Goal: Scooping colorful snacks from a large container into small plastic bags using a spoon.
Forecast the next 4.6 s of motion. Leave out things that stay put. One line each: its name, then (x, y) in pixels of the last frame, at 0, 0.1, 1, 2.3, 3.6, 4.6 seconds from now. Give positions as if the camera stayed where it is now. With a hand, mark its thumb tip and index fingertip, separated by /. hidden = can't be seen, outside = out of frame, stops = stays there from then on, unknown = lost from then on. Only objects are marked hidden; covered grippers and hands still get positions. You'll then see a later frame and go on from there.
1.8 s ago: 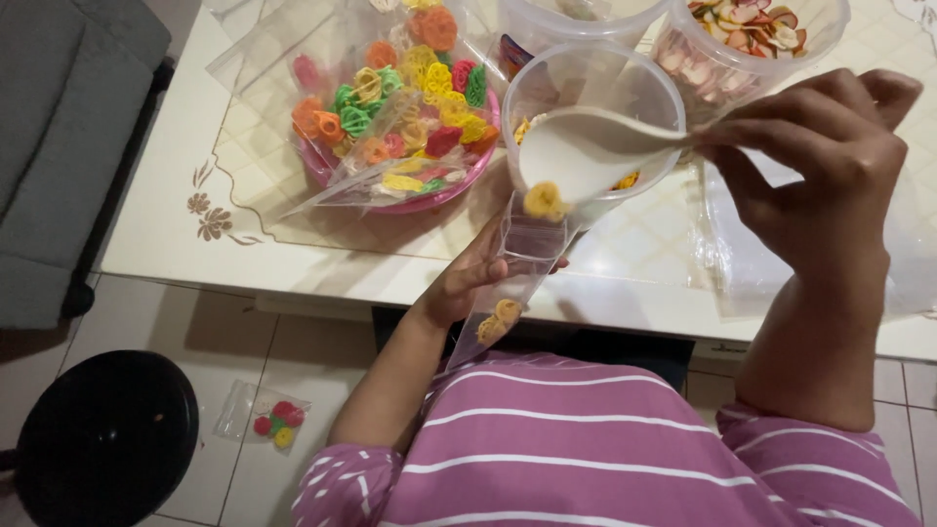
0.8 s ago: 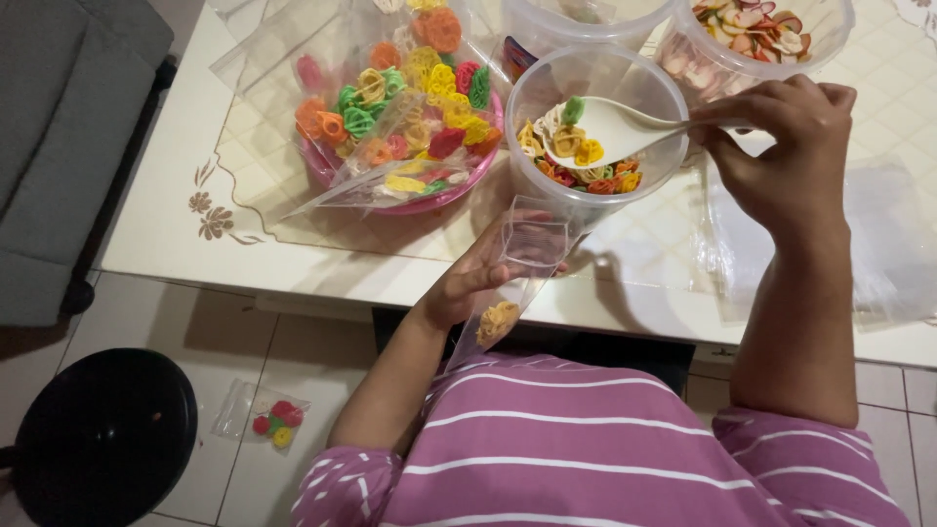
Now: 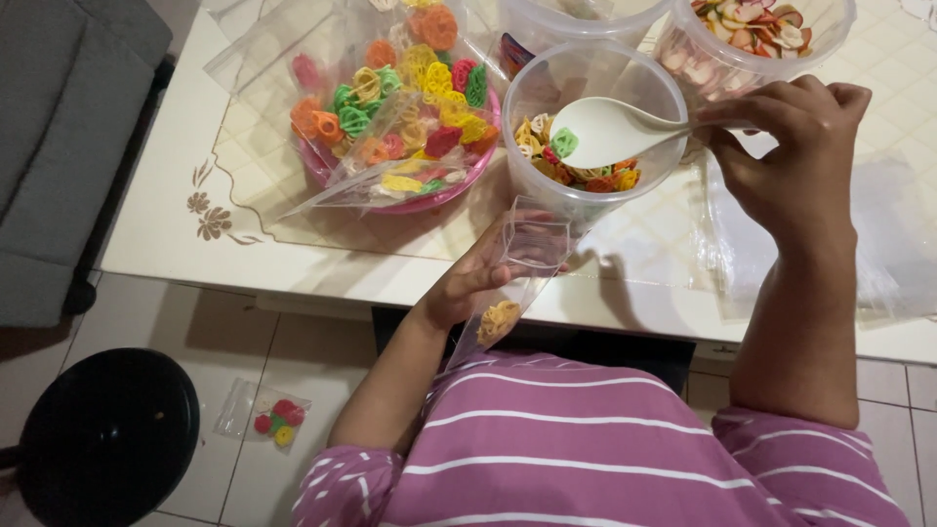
white plastic spoon: (635, 130) (634, 130) (603, 165) (626, 142) (608, 169) (602, 142)
right hand: (701, 128)/(698, 119) (703, 127)/(699, 120) (680, 138)/(679, 165) (685, 136)/(688, 133) (672, 159)/(684, 158) (652, 126)/(648, 135)

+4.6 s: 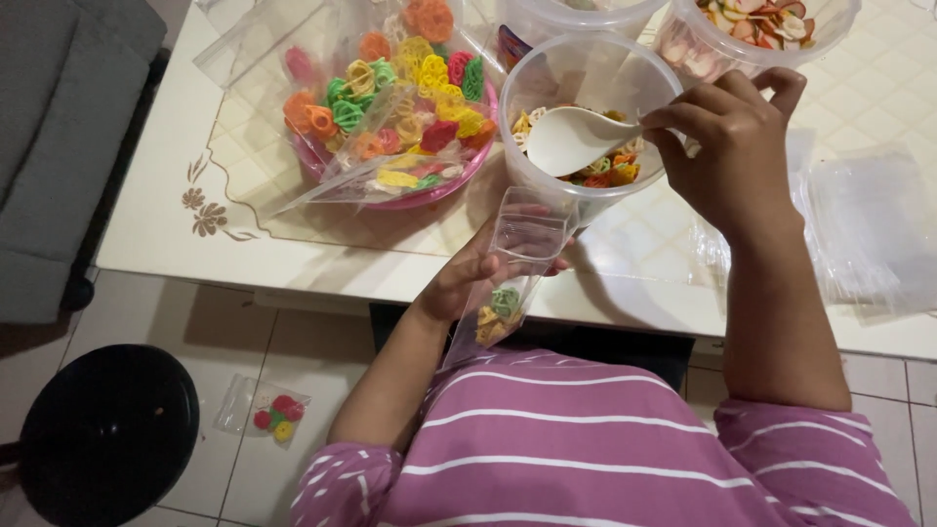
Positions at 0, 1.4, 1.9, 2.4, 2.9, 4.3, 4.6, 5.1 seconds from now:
white plastic spoon: (600, 136) (616, 128) (610, 146) (614, 146) (620, 143) (613, 133) (615, 139) (620, 127)
left hand: (498, 264)/(548, 212) (503, 266)/(547, 216) (505, 268)/(541, 213) (509, 264)/(532, 198) (510, 266)/(536, 207) (477, 261)/(534, 210) stops
right hand: (651, 119)/(647, 128) (673, 132)/(681, 123) (671, 141)/(685, 137) (677, 139)/(688, 139) (693, 136)/(698, 137) (661, 129)/(660, 125) (661, 138)/(664, 127) (672, 131)/(681, 118)

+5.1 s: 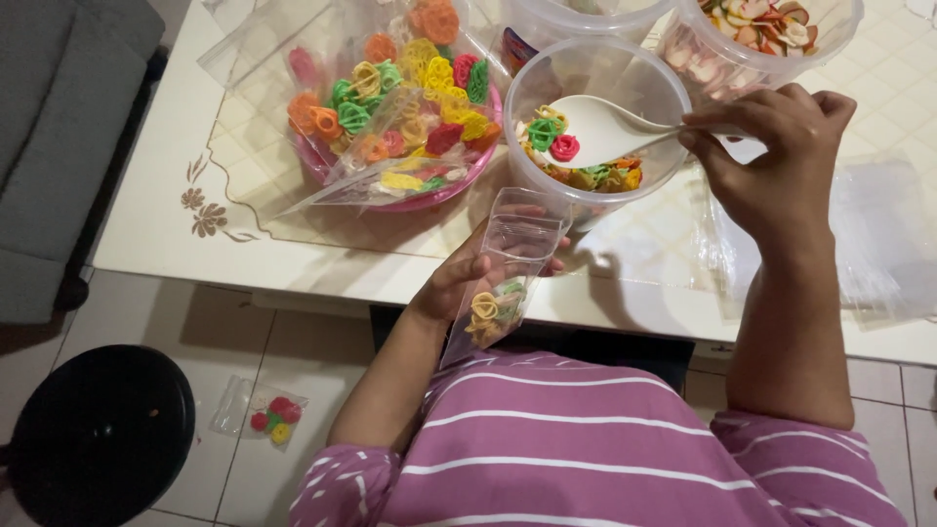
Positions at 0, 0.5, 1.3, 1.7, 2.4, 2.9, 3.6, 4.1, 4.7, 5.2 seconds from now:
white plastic spoon: (627, 130) (612, 155) (606, 164) (611, 155) (601, 162) (601, 163) (602, 142) (629, 133) (629, 136) (635, 127)
left hand: (489, 264)/(543, 216) (488, 265)/(535, 206) (494, 263)/(523, 199) (494, 263)/(533, 205) (492, 264)/(527, 208) (494, 262)/(529, 204) (492, 260)/(541, 215) stops
right hand: (679, 135)/(688, 122) (675, 149)/(690, 144) (669, 154)/(684, 152) (672, 148)/(685, 146) (664, 149)/(678, 153) (668, 146)/(677, 158) (639, 129)/(640, 138) (683, 130)/(698, 124) (686, 138)/(703, 129) (691, 127)/(696, 123)

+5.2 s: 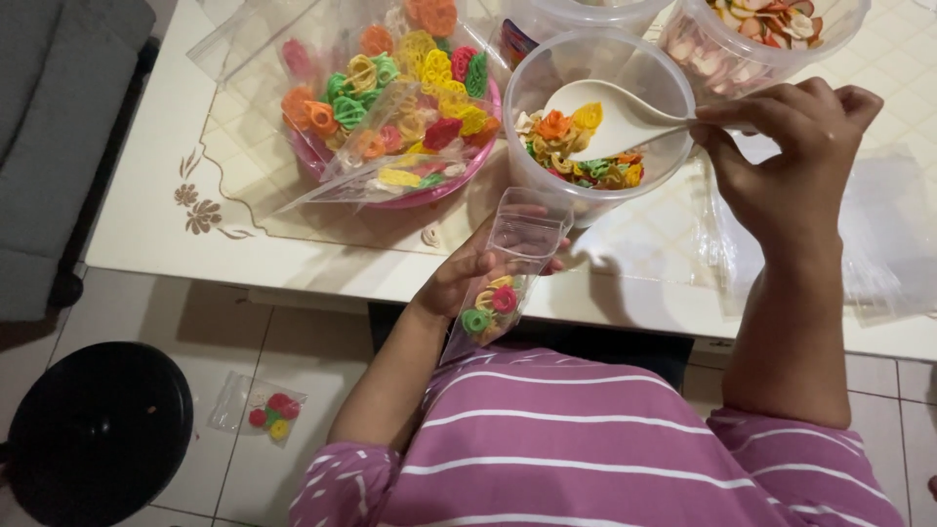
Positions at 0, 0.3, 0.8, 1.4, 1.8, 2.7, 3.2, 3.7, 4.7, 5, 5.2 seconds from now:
white plastic spoon: (638, 123) (632, 123) (633, 117) (607, 111) (607, 111) (607, 111) (607, 111) (647, 95) (626, 135) (625, 114) (650, 125)
small clear plastic snack bag: (509, 271) (509, 271) (508, 274) (281, 308) (309, 292) (414, 258) (500, 263) (459, 286) (499, 282) (498, 286) (470, 292)
left hand: (496, 261)/(545, 214) (495, 262)/(544, 215) (493, 264)/(544, 214) (211, 358)/(259, 227) (234, 346)/(306, 204) (323, 234)/(394, 124) (466, 263)/(534, 167) (425, 285)/(483, 205) (489, 263)/(531, 203) (457, 259)/(542, 208) (420, 285)/(513, 211)
right hand: (696, 123)/(702, 120) (695, 126)/(699, 124) (709, 112)/(698, 123) (484, 268)/(480, 258) (434, 248)/(407, 229) (589, 132)/(594, 92) (620, 197)/(627, 161) (696, 77)/(681, 75) (707, 137)/(695, 125) (697, 107)/(697, 81) (641, 252)/(627, 220)

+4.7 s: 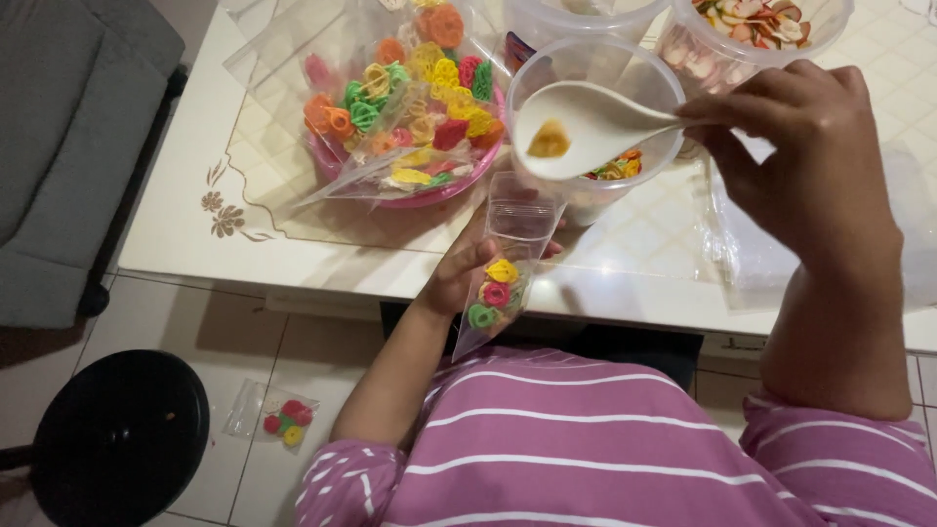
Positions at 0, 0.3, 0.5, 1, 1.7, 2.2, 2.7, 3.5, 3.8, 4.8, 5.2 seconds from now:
white plastic spoon: (618, 124) (617, 104) (622, 113) stops
small clear plastic snack bag: (505, 266) (504, 267) (478, 268) (513, 276) (530, 287) (556, 282) (556, 248) (563, 251) (564, 254) (557, 262) (559, 273)
left hand: (495, 247)/(533, 194) (465, 240)/(543, 195) (432, 259)/(516, 195) (461, 277)/(545, 206) (485, 282)/(567, 218) (566, 299)/(610, 210) (561, 268)/(553, 256) (563, 279)/(561, 263) (565, 277)/(560, 265) (559, 277)/(546, 274) (567, 270)/(544, 277)
right hand: (696, 127)/(683, 116) (685, 101)/(683, 77) (638, 235)/(623, 206) (654, 341)/(659, 327) (659, 372)/(662, 387) (567, 324)/(562, 284) (551, 295)/(563, 248) (567, 277)/(571, 265) (570, 284)/(580, 283) (559, 270)/(564, 254) (565, 268)/(562, 265)

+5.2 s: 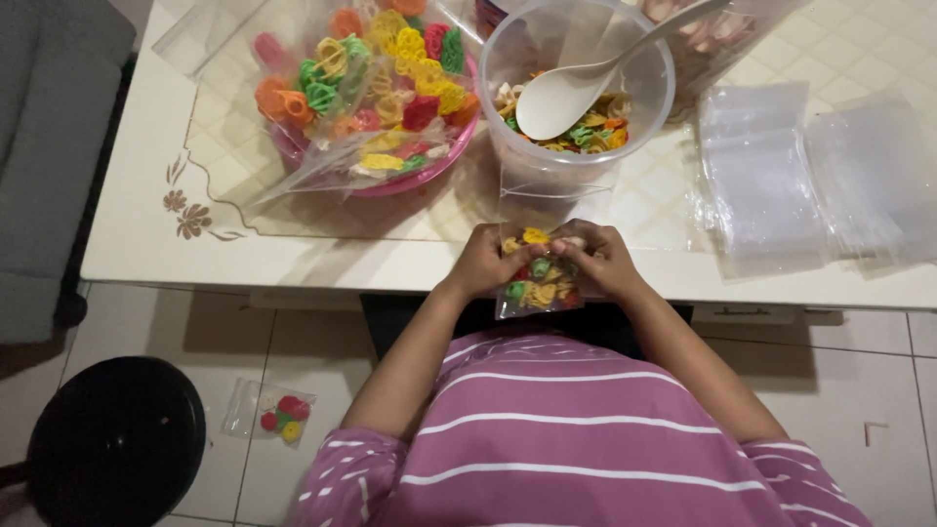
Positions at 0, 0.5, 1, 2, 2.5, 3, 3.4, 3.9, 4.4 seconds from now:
small clear plastic snack bag: (545, 252) (543, 258) (543, 242) (554, 244) (551, 209) (549, 214) (553, 216) (549, 218) (544, 215)
left hand: (553, 249)/(529, 258) (549, 258)/(536, 260) (537, 240)/(536, 232) (557, 281)/(545, 239) (544, 257)/(522, 210) (535, 247)/(533, 226) (540, 244)/(536, 228) (539, 241)/(535, 232) (538, 236)/(536, 228)
right hand: (552, 246)/(549, 242) (545, 242)/(543, 234) (543, 260)/(549, 240) (554, 270)/(565, 250) (556, 245)/(558, 212) (551, 247)/(557, 242) (545, 245)/(550, 239) (540, 249)/(546, 231) (550, 249)/(555, 214)

